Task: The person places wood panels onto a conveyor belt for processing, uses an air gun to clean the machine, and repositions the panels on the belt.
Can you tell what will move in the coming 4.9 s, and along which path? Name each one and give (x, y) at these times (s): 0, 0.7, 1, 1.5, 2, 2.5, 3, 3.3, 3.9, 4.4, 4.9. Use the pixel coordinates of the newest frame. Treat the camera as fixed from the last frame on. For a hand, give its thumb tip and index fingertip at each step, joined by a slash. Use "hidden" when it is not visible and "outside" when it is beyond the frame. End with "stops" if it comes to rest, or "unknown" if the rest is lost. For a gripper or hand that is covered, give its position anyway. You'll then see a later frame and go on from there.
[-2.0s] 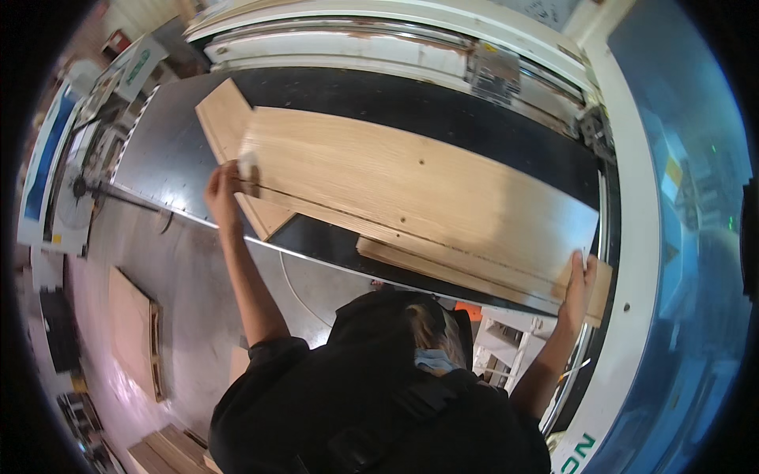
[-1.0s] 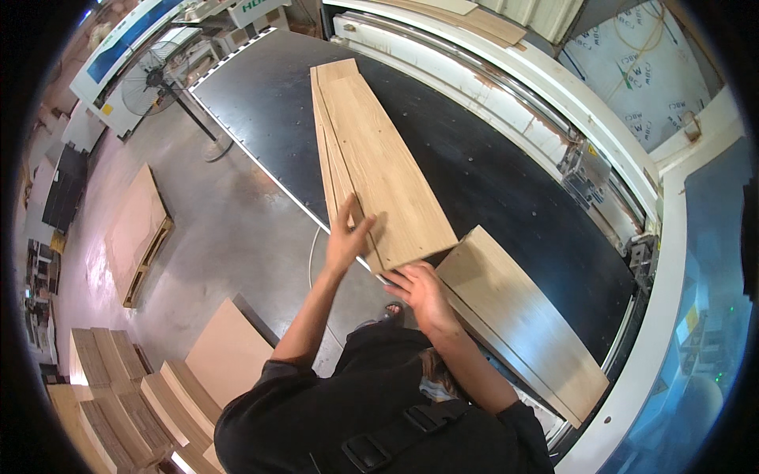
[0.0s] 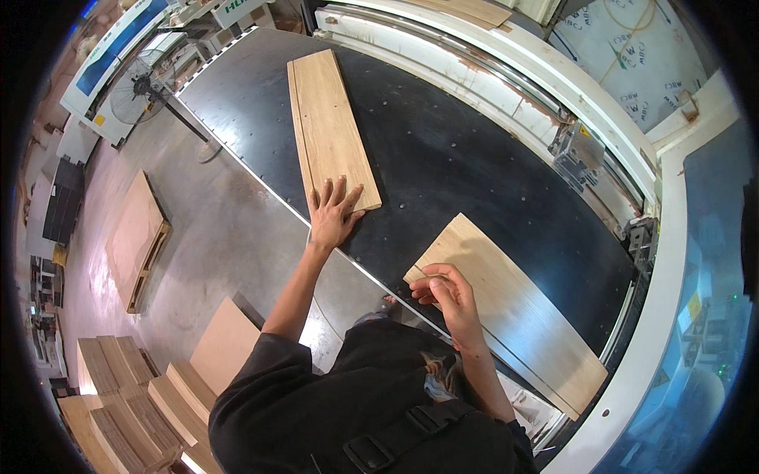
long grooved light wood panel: (512, 310) (512, 310) (512, 310) (512, 310) (516, 305) (532, 293) (565, 255) (584, 241) (600, 230) (597, 230) (590, 229)
left hand: (361, 212)/(360, 187) (359, 211)/(358, 187) (357, 211)/(357, 187) (358, 211)/(358, 186) (351, 211)/(352, 189) (346, 210)/(347, 190) (451, 188)/(456, 170) (487, 192)/(503, 176) (525, 200)/(537, 192) (542, 206)/(541, 174) (544, 208)/(542, 177)
right hand: (434, 282)/(423, 273) (449, 276)/(442, 269) (469, 282)/(461, 275) (511, 296)/(507, 288) (497, 363)/(524, 336) (512, 342)/(530, 314) (534, 289)/(545, 265) (556, 272)/(561, 248) (592, 264)/(602, 250) (596, 270)/(619, 285) (592, 262)/(616, 273)

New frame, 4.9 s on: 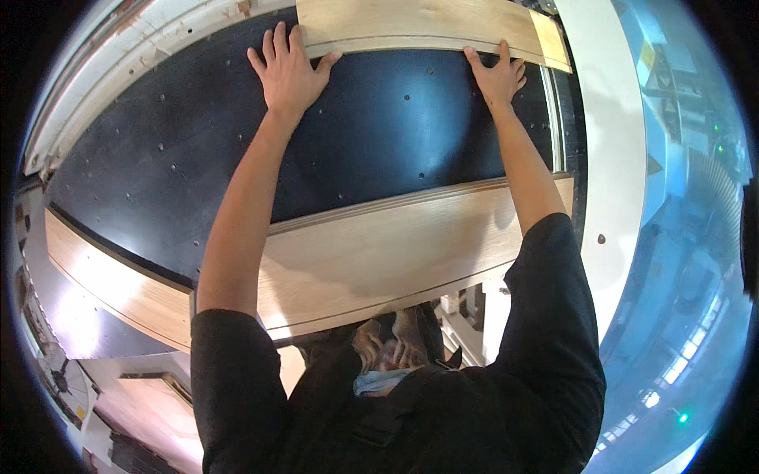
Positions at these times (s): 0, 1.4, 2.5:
long grooved light wood panel: (427, 24) (433, 17) (493, 26)
left hand: (336, 54)/(298, 25) (320, 60)/(286, 32) (325, 61)/(302, 32)
right hand: (463, 53)/(505, 42) (453, 48)/(495, 41) (512, 277)/(520, 281)

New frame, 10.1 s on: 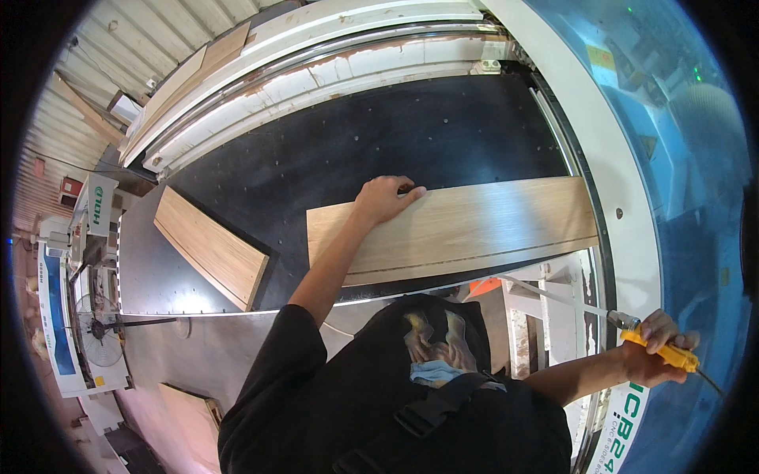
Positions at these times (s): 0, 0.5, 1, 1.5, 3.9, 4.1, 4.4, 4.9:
yellow air blow gun: (671, 353) (654, 319) (655, 313) (632, 302) (573, 328) (573, 328) (573, 328) (598, 328)
left hand: (421, 191)/(410, 187) (423, 191)/(410, 187) (423, 190)/(411, 187) (422, 190)/(411, 187) (160, 125)/(152, 116) (159, 131)/(151, 122) (168, 126)/(158, 117) (355, 200)/(353, 176)
right hand: (674, 392)/(677, 346) (667, 341)/(664, 306) (664, 315)/(655, 295) (629, 291)/(631, 291) unknown

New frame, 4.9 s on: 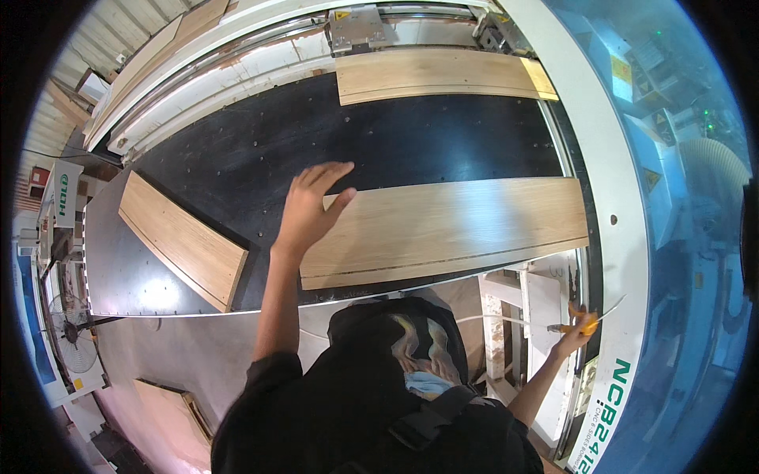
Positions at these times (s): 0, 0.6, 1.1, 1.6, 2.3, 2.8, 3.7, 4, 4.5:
long grooved light wood panel: (448, 73) (448, 73) (454, 78) (440, 107) (435, 112) (431, 111) (420, 117) (383, 140) (296, 193)
yellow air blow gun: (587, 325) (506, 194) (546, 193) (584, 199) (589, 279) (580, 305) hidden hidden hidden
left hand: (351, 191)/(350, 165) (398, 141)/(398, 109) (458, 103)/(449, 71) (421, 143)/(419, 108) (418, 144)/(416, 110) (393, 128)/(388, 102) (306, 142)/(289, 136) (263, 161)/(250, 162) (200, 232)/(191, 238)
right hand: (587, 314)/(583, 310) (493, 203)/(502, 204) (523, 206)/(531, 207) (560, 206)/(570, 211) (575, 278)/(581, 283) (576, 293)/(590, 295) (521, 133)/(531, 125) (510, 134)/(518, 146) (460, 145)/(458, 142)

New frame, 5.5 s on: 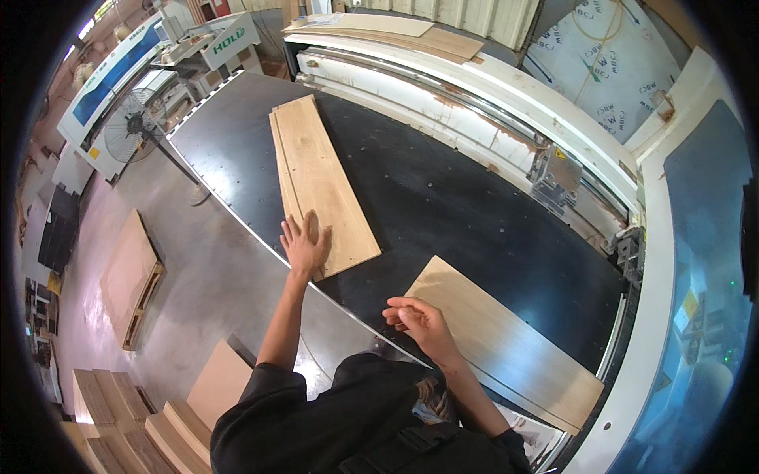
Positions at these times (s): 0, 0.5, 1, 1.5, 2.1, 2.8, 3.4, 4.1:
long grooved light wood panel: (504, 344) (504, 344) (504, 344) (504, 344) (488, 347) (535, 279) (562, 249) (569, 255)
left hand: (329, 230)/(309, 212) (311, 217)/(298, 201) (309, 221)/(298, 205) (299, 215)/(295, 202) (295, 219)/(293, 206) (460, 259)/(477, 233) (495, 230)/(503, 205) (517, 237)/(524, 216)
right hand: (400, 311)/(389, 304) (482, 321)/(471, 316) (504, 325)/(495, 319) (519, 335)/(511, 329) (488, 395)/(510, 374) (538, 317)/(553, 300) (567, 278)/(583, 266) (582, 287)/(597, 274)

